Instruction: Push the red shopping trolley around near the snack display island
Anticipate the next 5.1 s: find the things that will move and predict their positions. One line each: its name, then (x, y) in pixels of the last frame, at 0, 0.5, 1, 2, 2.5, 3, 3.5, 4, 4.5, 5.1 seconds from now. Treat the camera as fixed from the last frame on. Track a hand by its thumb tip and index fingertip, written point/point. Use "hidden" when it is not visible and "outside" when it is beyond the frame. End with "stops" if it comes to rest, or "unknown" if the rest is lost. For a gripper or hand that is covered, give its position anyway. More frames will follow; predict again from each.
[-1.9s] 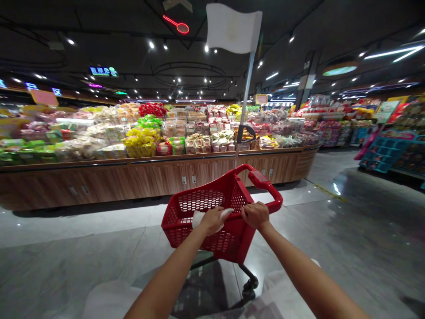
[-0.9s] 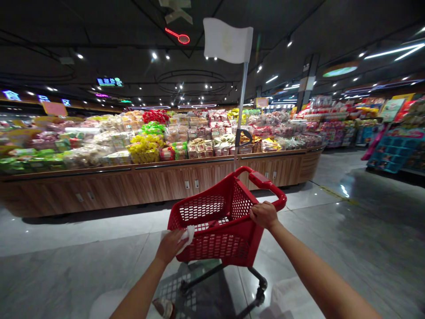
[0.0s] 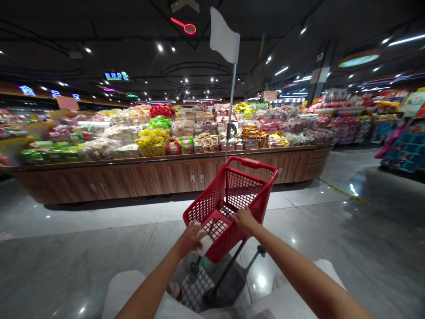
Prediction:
red shopping trolley with flag: (228, 211) (236, 208) (239, 202) (210, 201) (209, 203) (211, 202) (211, 202) (212, 202) (214, 201) (217, 209)
white wiping cloth: (203, 242) (204, 229) (221, 227) (208, 235) (203, 238) (210, 235) (202, 235) (204, 236) (198, 234) (202, 220)
left hand: (200, 240)/(206, 236) (207, 231)/(208, 228) (219, 227)/(223, 224) (207, 237)/(209, 230) (203, 239)/(203, 231) (222, 233)/(221, 229) (203, 235)/(205, 233) (205, 236)/(207, 233) (212, 238)/(215, 236) (201, 216)/(206, 214)
right hand: (230, 216)/(233, 223) (233, 229)/(237, 241) (242, 229)/(242, 234) (204, 203)/(209, 210) (227, 217)/(224, 216) (230, 234)/(226, 226) (230, 235)/(227, 224) (233, 233)/(228, 225) (217, 245)/(215, 233) (241, 241)/(242, 240)

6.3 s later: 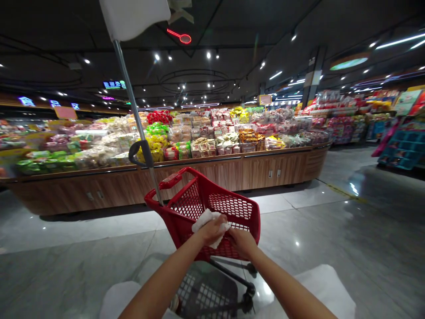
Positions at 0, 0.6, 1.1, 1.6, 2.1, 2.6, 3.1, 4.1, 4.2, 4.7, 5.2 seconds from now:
white wiping cloth: (210, 225) (222, 234) (187, 220) (197, 223) (201, 224) (203, 226) (203, 228) (190, 224) (208, 230) (190, 228) (213, 231)
left hand: (225, 228)/(229, 221) (227, 236)/(226, 227) (196, 217)/(193, 214) (199, 220)/(197, 217) (212, 222)/(206, 221) (206, 222)/(201, 220) (210, 223)/(204, 220) (198, 219)/(190, 219) (212, 226)/(205, 221) (190, 222)/(190, 219) (216, 226)/(213, 225)

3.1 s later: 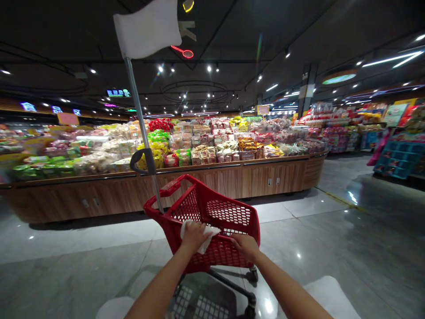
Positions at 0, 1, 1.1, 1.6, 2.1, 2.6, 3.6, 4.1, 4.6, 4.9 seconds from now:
red shopping trolley with flag: (208, 225) (206, 227) (207, 227) (205, 229) (206, 228) (208, 225) (207, 226) (208, 225) (214, 227) (219, 224)
white wiping cloth: (204, 237) (191, 233) (209, 240) (190, 237) (214, 241) (185, 228) (179, 227) (218, 238) (166, 230) (178, 222)
left hand: (211, 232)/(205, 230) (199, 228)/(190, 228) (213, 236)/(205, 231) (191, 231)/(190, 229) (217, 235)/(214, 235) (189, 221)/(185, 221) (179, 222)/(181, 220) (218, 234)/(218, 230) (159, 228)/(170, 221) (175, 220)/(180, 213)
right hand: (231, 238)/(229, 241) (233, 239)/(233, 243) (232, 239)/(232, 243) (233, 240)/(232, 244) (232, 239)/(231, 242) (232, 235)/(230, 238) (234, 234)/(232, 236) (235, 234)/(234, 237) (250, 224)/(249, 228) (218, 222)/(212, 212)

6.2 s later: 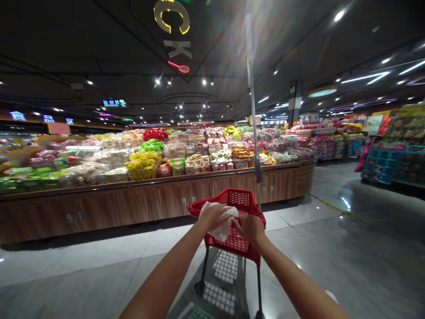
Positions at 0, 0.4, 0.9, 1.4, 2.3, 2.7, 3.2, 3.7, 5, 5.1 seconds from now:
red shopping trolley with flag: (230, 223) (228, 220) (223, 226) (216, 225) (213, 224) stops
white wiping cloth: (220, 222) (218, 214) (219, 227) (212, 225) (212, 223) (196, 220) (216, 221) (195, 225) (202, 219) (199, 220)
left hand: (230, 215)/(230, 209) (222, 202)/(222, 196) (228, 219)/(232, 214) (221, 214)/(223, 214) (224, 213)/(222, 215) (200, 213)/(203, 212) (221, 212)/(221, 215) (204, 220)/(207, 216) (206, 209)/(206, 214) (203, 212)/(204, 214)
right hand: (232, 219)/(239, 223) (234, 219)/(240, 225) (237, 221)/(239, 227) (229, 216)/(231, 221) stops

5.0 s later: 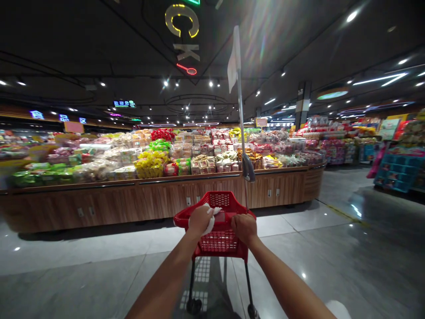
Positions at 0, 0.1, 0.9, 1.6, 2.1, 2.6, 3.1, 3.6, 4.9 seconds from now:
red shopping trolley with flag: (218, 224) (218, 225) (219, 226) (225, 228) (230, 227) (228, 235) (222, 238) (217, 239) (224, 233)
white wiping cloth: (208, 218) (206, 219) (202, 226) (191, 231) (217, 241) (209, 243) (216, 245) (202, 253) (211, 258)
left hand: (212, 209)/(212, 214) (209, 212)/(211, 214) (209, 222)/(211, 217) (197, 221)/(196, 226) (217, 226)/(217, 234) (214, 230)/(216, 234) (217, 238)/(218, 237) (206, 245)/(205, 240) (209, 259)/(213, 247)
right hand: (234, 217)/(236, 224) (234, 217)/(236, 224) (234, 218)/(237, 225) (249, 218)/(250, 224) (225, 228)/(222, 229) (260, 227)/(257, 238) (229, 234)/(231, 241) (238, 225)/(240, 234) (229, 239)/(228, 243)

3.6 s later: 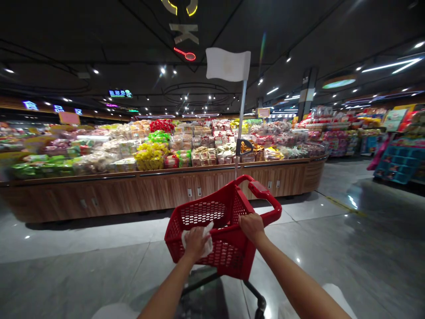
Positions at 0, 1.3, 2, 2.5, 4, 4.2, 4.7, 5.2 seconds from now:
red shopping trolley with flag: (219, 229) (226, 223) (234, 220) (240, 219) (218, 216) (218, 217) (217, 218) (214, 216)
white wiping cloth: (204, 241) (213, 246) (218, 261) (214, 249) (211, 258) (213, 258) (211, 257) (223, 251)
left hand: (209, 234)/(207, 230) (211, 247)/(215, 236) (216, 262)/(220, 252) (214, 248)/(216, 243) (212, 255)/(211, 248) (216, 253)/(215, 245) (215, 254)/(214, 249) (232, 252)/(230, 245)
right hand: (240, 215)/(242, 223) (231, 229)/(230, 232) (225, 242)/(224, 252) (233, 253)/(235, 253) (239, 242)/(235, 240) (236, 254)/(232, 238) (239, 254)/(230, 244) unknown

